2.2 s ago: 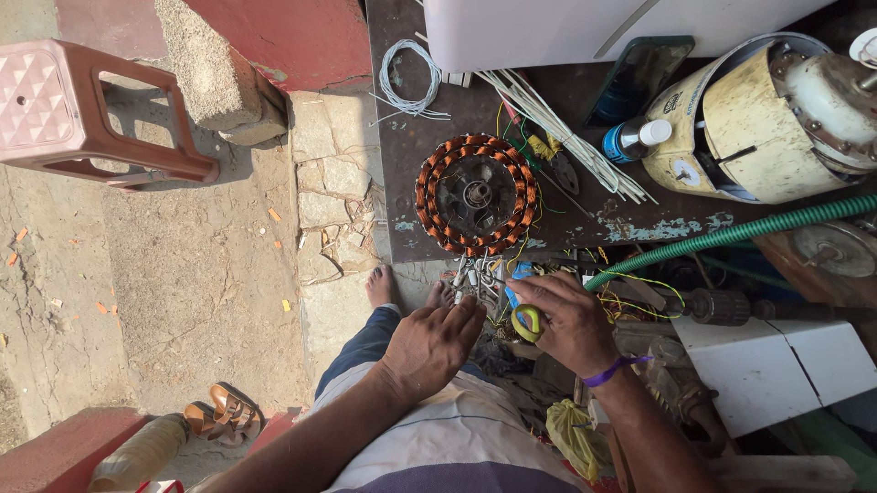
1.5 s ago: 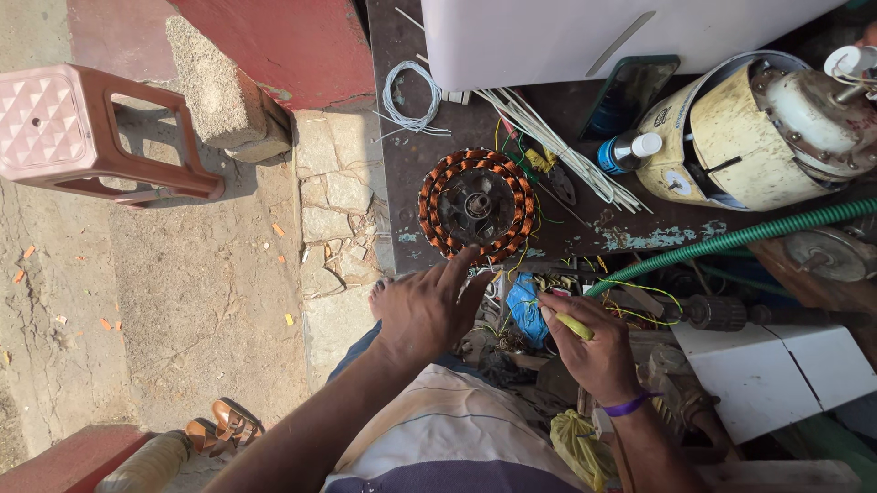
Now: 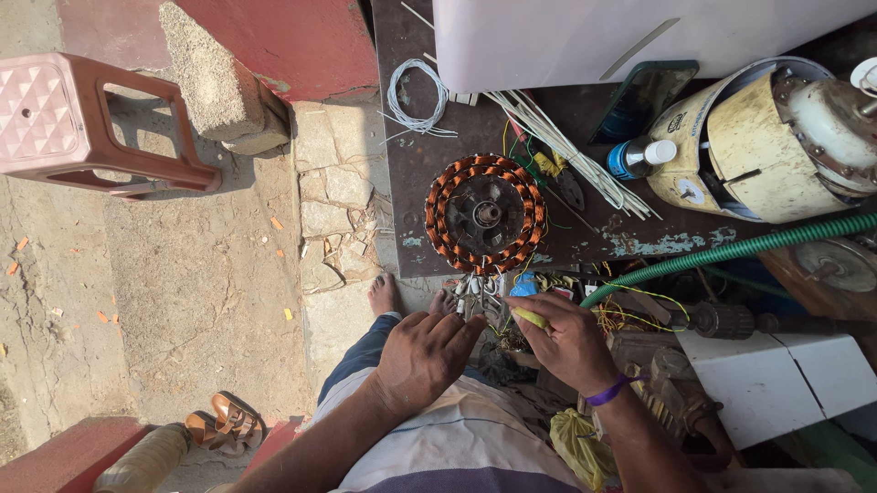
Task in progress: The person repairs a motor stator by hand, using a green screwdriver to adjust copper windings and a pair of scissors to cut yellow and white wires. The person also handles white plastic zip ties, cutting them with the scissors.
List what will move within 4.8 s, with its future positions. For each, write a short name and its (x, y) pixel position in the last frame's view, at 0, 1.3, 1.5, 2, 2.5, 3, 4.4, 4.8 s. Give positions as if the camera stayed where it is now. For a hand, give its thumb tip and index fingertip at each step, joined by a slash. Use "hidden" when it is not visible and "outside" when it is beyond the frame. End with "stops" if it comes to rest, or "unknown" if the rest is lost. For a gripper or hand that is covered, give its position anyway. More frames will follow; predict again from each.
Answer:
scissors with yellow-green handles: (523, 314) (530, 300) (522, 304) (518, 294) (541, 304) (544, 307) (499, 395) hidden
left hand: (466, 340)/(481, 315) (473, 326)/(488, 296) (474, 325)/(487, 297) (470, 333)/(481, 303) (469, 333)/(477, 306) (466, 324)/(475, 305) (432, 257)/(427, 245) (354, 300)/(332, 316)
right hand: (517, 316)/(509, 297) (534, 317)/(526, 290) (530, 322)/(517, 294) (514, 312)/(508, 299) (523, 317)/(517, 303) (520, 312)/(517, 297) (517, 392)/(502, 387) (517, 419)/(497, 406)

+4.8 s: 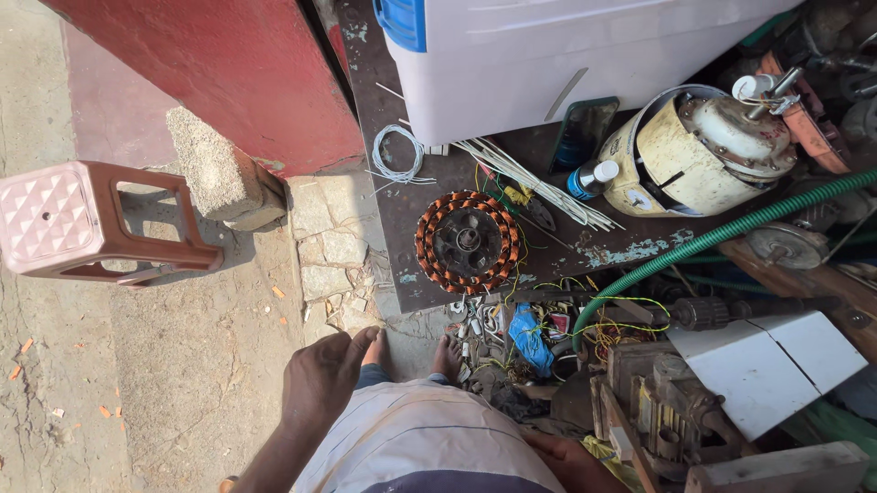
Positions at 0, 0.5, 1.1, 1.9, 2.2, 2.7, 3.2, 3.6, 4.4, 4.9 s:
scissors with yellow-green handles: hidden hidden hidden (756, 326) (804, 189) (402, 8) (196, 123) (239, 144) (458, 266) (447, 232)
bundle of white plastic ties: (532, 183) (532, 183) (532, 183) (555, 174) (501, 54) (182, 119) (80, 156) (105, 161) (127, 126) (39, 107)
single white plastic tie: hidden hidden hidden hidden hidden hidden hidden hidden (299, 179) (337, 135)
left hand: (367, 337)/(347, 356) (389, 216)/(383, 206) (473, 198)/(496, 192) (528, 181)/(542, 161) (508, 112)/(508, 35) (189, 135)/outside (78, 165)/(72, 68) (99, 162)/(77, 76) (57, 104)/(44, 73) outside
right hand: (529, 447)/(509, 439) (518, 430)/(521, 418) (513, 447)/(528, 437) (677, 302)/(723, 299) (680, 185)/(763, 160) (324, 83)/outside (164, 188)/(192, 127) (204, 200)/(236, 157) (382, 274)/(406, 237) (378, 243)/(395, 206)

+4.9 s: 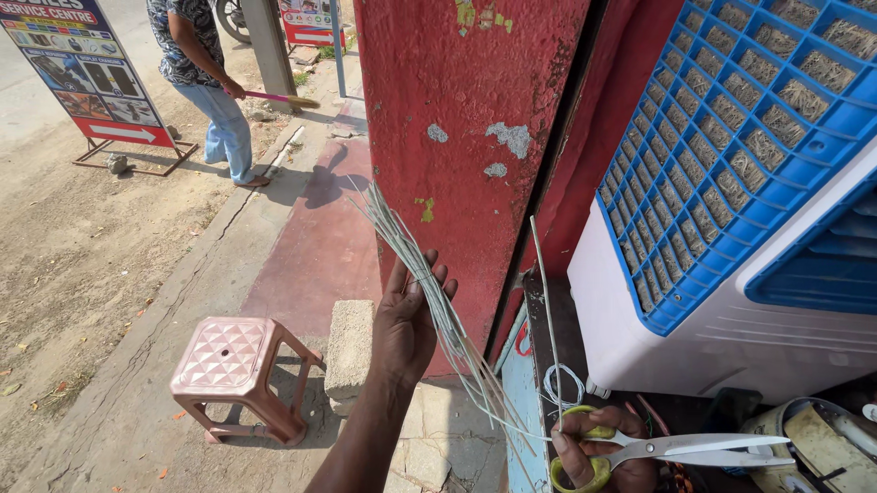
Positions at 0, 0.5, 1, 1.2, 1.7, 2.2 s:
scissors with yellow-green handles: (637, 449) (602, 436) outside outside outside outside
bundle of white plastic ties: (432, 294) (511, 312) (542, 390) (632, 418) (670, 453) (712, 488)
single white plastic tie: (554, 349) (629, 367) (670, 470) outside outside (807, 478)
left hand: (416, 280)/(416, 247) (497, 319)/(517, 289) (655, 467)/(677, 442) (661, 458)/(697, 455) (701, 480)/(722, 486) (691, 442)/(710, 441)
right hand: (565, 440)/(594, 415) (575, 433)/(593, 419) (562, 432)/(589, 412) outside outside outside

